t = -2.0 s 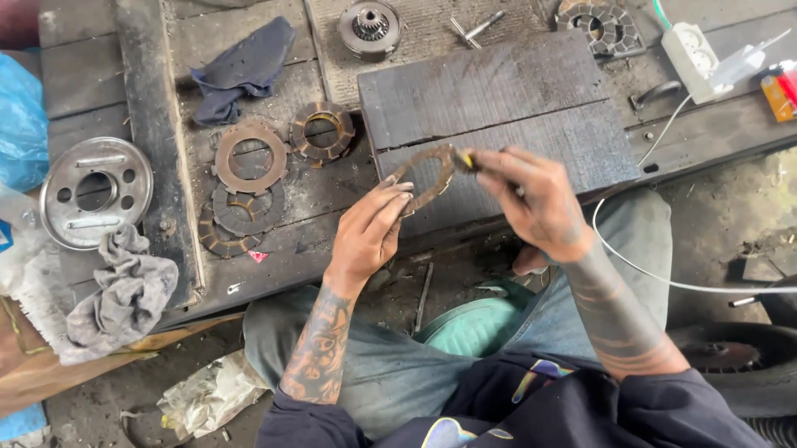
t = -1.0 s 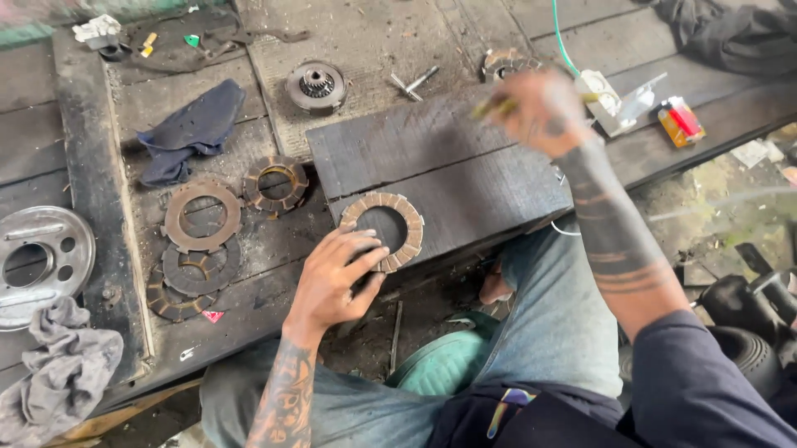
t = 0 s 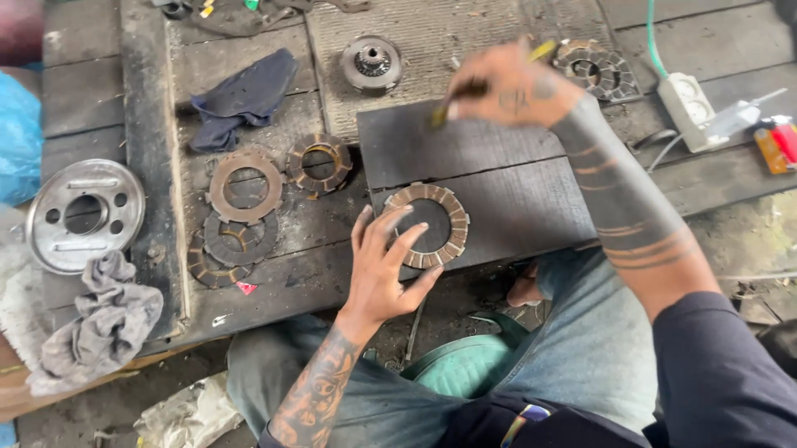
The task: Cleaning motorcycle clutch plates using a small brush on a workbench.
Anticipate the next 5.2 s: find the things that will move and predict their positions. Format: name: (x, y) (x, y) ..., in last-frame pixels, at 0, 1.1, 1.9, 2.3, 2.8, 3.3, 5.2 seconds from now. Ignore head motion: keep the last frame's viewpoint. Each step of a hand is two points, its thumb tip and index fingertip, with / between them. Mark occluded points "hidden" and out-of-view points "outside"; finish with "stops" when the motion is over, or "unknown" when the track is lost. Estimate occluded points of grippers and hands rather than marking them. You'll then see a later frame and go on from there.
yellow-handled small brush: (488, 85) (460, 137) (450, 137) (464, 118) (500, 66) (490, 74) hidden
clutch friction plate with tan pads: (425, 225) (441, 143) (432, 170) (436, 168) (442, 112) (462, 113) (598, 80)
dark clutch friction plate: (319, 163) (319, 163) (319, 163) (319, 163) (319, 163) (319, 163) (435, 217)
left hand: (439, 267)/(426, 227) (414, 245)/(412, 221) (435, 263)/(435, 220) (433, 260)/(433, 219) (432, 263)/(432, 220) (388, 244)/(387, 197) (423, 252)/(458, 238)
right hand: (452, 97)/(456, 101) (438, 168)/(440, 159) (431, 159)/(414, 155) (425, 140)/(441, 123) (452, 81)/(460, 74) (467, 89)/(476, 71) (536, 33)/(506, 42)

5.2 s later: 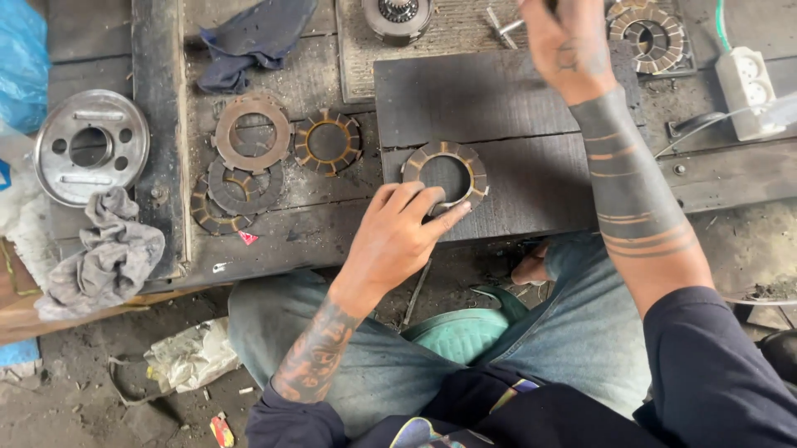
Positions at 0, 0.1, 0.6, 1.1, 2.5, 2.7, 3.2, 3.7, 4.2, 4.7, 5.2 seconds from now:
yellow-handled small brush: hidden (567, 36) (539, 133) (492, 189) (525, 196) (504, 185) (499, 187) (516, 153) (529, 139) (592, 89) (587, 98)
dark clutch friction plate: (445, 178) (444, 177) (450, 186) (462, 195) (472, 197) (465, 193) (463, 193) (487, 185) (487, 196) (486, 188) (487, 189)
left hand: (429, 214)/(467, 203) (442, 220)/(464, 205) (461, 224)/(451, 170) (478, 225)/(449, 165) (490, 234)/(453, 161) (480, 234)/(458, 166) (480, 230)/(459, 166) (485, 224)/(465, 169) (472, 225)/(468, 169) stops
right hand: outside outside (535, 164)/(534, 136) (518, 230)/(500, 191) (542, 232)/(530, 192) (518, 229)/(507, 183) (499, 243)/(505, 184) (532, 183)/(516, 133) (528, 139)/(543, 136) (567, 95)/(597, 95) (565, 95)/(589, 102)

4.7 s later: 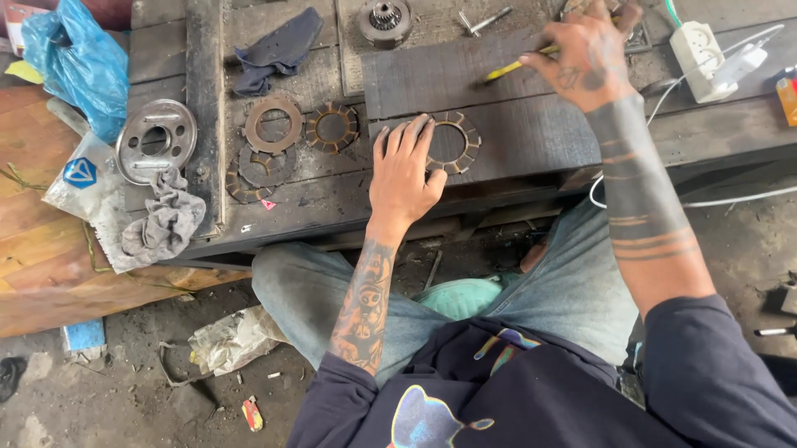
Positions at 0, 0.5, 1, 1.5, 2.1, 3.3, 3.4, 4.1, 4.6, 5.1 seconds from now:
yellow-handled small brush: (533, 60) (533, 69) (527, 94) (508, 113) (517, 117) (532, 104) (530, 104) (564, 75) (577, 87) (567, 100)
dark clutch friction plate: (447, 142) (448, 142) (457, 139) (458, 139) (461, 140) (495, 107) (494, 113) (467, 153) stops
left hand: (436, 171)/(433, 127) (437, 171)/(434, 128) (448, 172)/(438, 131) (463, 174)/(439, 130) (465, 171)/(438, 129) (513, 188)/(508, 136) (512, 191)/(505, 138) (475, 191)/(471, 172) (471, 188)/(465, 177) (469, 190)/(464, 177)
right hand: (513, 66)/(540, 66) (512, 67)/(538, 74) (510, 82)/(531, 86) (503, 109)/(521, 104) (509, 106)/(531, 105) (519, 101)/(539, 107) (517, 102)/(537, 108) (524, 92)/(547, 83) (550, 103)/(573, 95) (546, 108)/(565, 101)

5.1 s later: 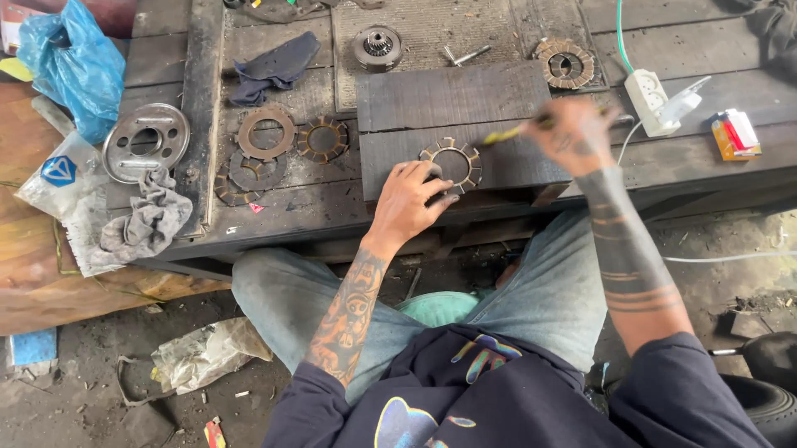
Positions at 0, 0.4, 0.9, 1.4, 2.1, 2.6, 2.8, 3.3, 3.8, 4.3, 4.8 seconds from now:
yellow-handled small brush: (540, 126) (545, 126) (540, 124) (509, 145) (554, 117) (533, 133) (518, 151) (553, 115) (547, 121) (518, 144) (526, 139)
left hand: (452, 201)/(448, 188) (460, 196)/(452, 184) (442, 193)/(448, 182) (440, 193)/(429, 177) (452, 194)/(431, 151) (466, 196)/(425, 141) (447, 197)/(426, 145) (459, 198)/(421, 161) (462, 200)/(421, 158) (463, 199)/(419, 163) (465, 194)/(414, 155)
right hand: (522, 131)/(539, 126) (520, 136)/(534, 131) (515, 133)/(532, 128) (496, 144)/(512, 143) (527, 126)/(542, 122) (518, 132)/(535, 135) (507, 153)/(523, 143) (525, 124)/(536, 119) (520, 127)/(539, 125) (505, 137)/(519, 134) (509, 147)/(523, 140)

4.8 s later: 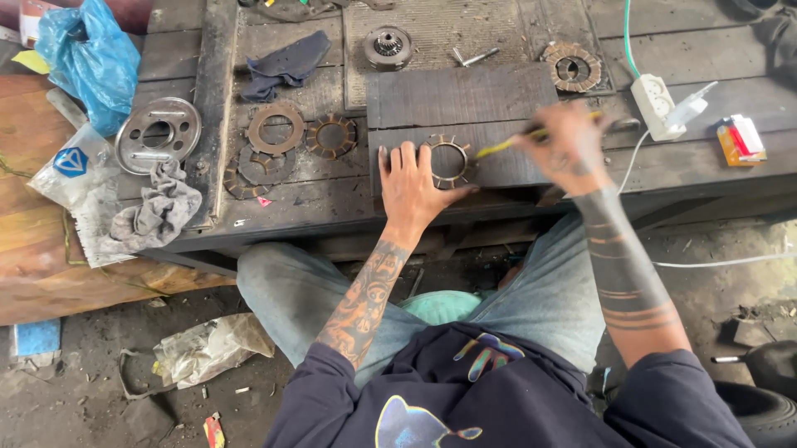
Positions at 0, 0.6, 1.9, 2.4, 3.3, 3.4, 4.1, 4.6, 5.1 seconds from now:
yellow-handled small brush: (533, 136) (527, 141) (548, 111) (517, 146) (514, 147) (558, 114) (559, 114) (530, 121) (552, 116)
dark clutch friction plate: (446, 162) (445, 162) (446, 157) (448, 161) (450, 161) (451, 162) (453, 166) (473, 154) (487, 145)
left hand: (473, 189)/(423, 150) (471, 191)/(430, 160) (448, 187)/(434, 140) (459, 192)/(433, 146) (459, 195)/(433, 146) (461, 195)/(435, 150) (462, 196)/(438, 151) (456, 204)/(443, 154) (483, 206)/(477, 153)
right hand: (516, 144)/(530, 136) (513, 147)/(524, 144) (526, 121)/(539, 115) (504, 136)/(521, 135) (507, 142)/(523, 138) (537, 122)/(551, 118) (529, 122)/(545, 120) (508, 129)/(523, 126) (532, 120)/(543, 119)

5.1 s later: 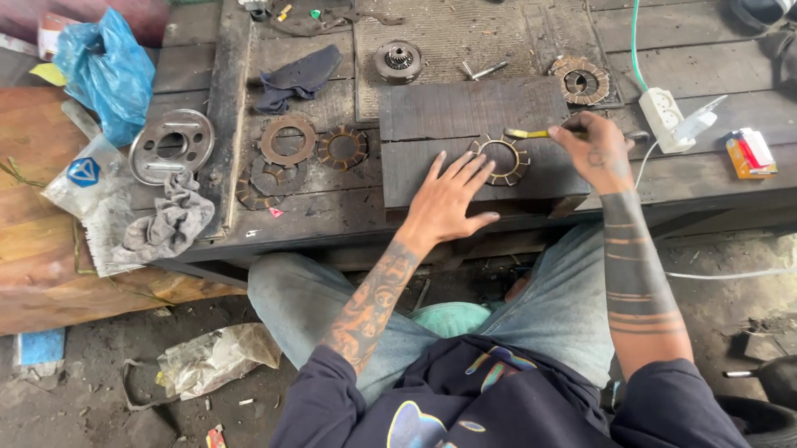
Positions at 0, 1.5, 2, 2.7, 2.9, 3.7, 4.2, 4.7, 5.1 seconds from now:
yellow-handled small brush: (563, 133) (565, 139) (550, 141) (517, 159) (535, 152) (586, 136) (550, 175) (560, 178) (535, 183)
dark clutch friction plate: (499, 161) (473, 172) (517, 172) (460, 178) (456, 179) (460, 177) (457, 180) (463, 172) (457, 171)
left hand: (494, 221)/(489, 168) (480, 208)/(463, 162) (478, 217)/(478, 165) (473, 212)/(465, 159) (466, 209)/(465, 155) (477, 205)/(464, 162) (468, 214)/(465, 179) (467, 203)/(469, 184) (428, 169)/(437, 158)
right hand: (544, 137)/(554, 136) (546, 143)/(564, 140) (534, 140)/(547, 138) (508, 155)/(517, 149) (520, 152)/(535, 140) (563, 139)/(576, 137) (540, 168)/(553, 169) (558, 196)/(564, 201) (539, 203)/(531, 214)

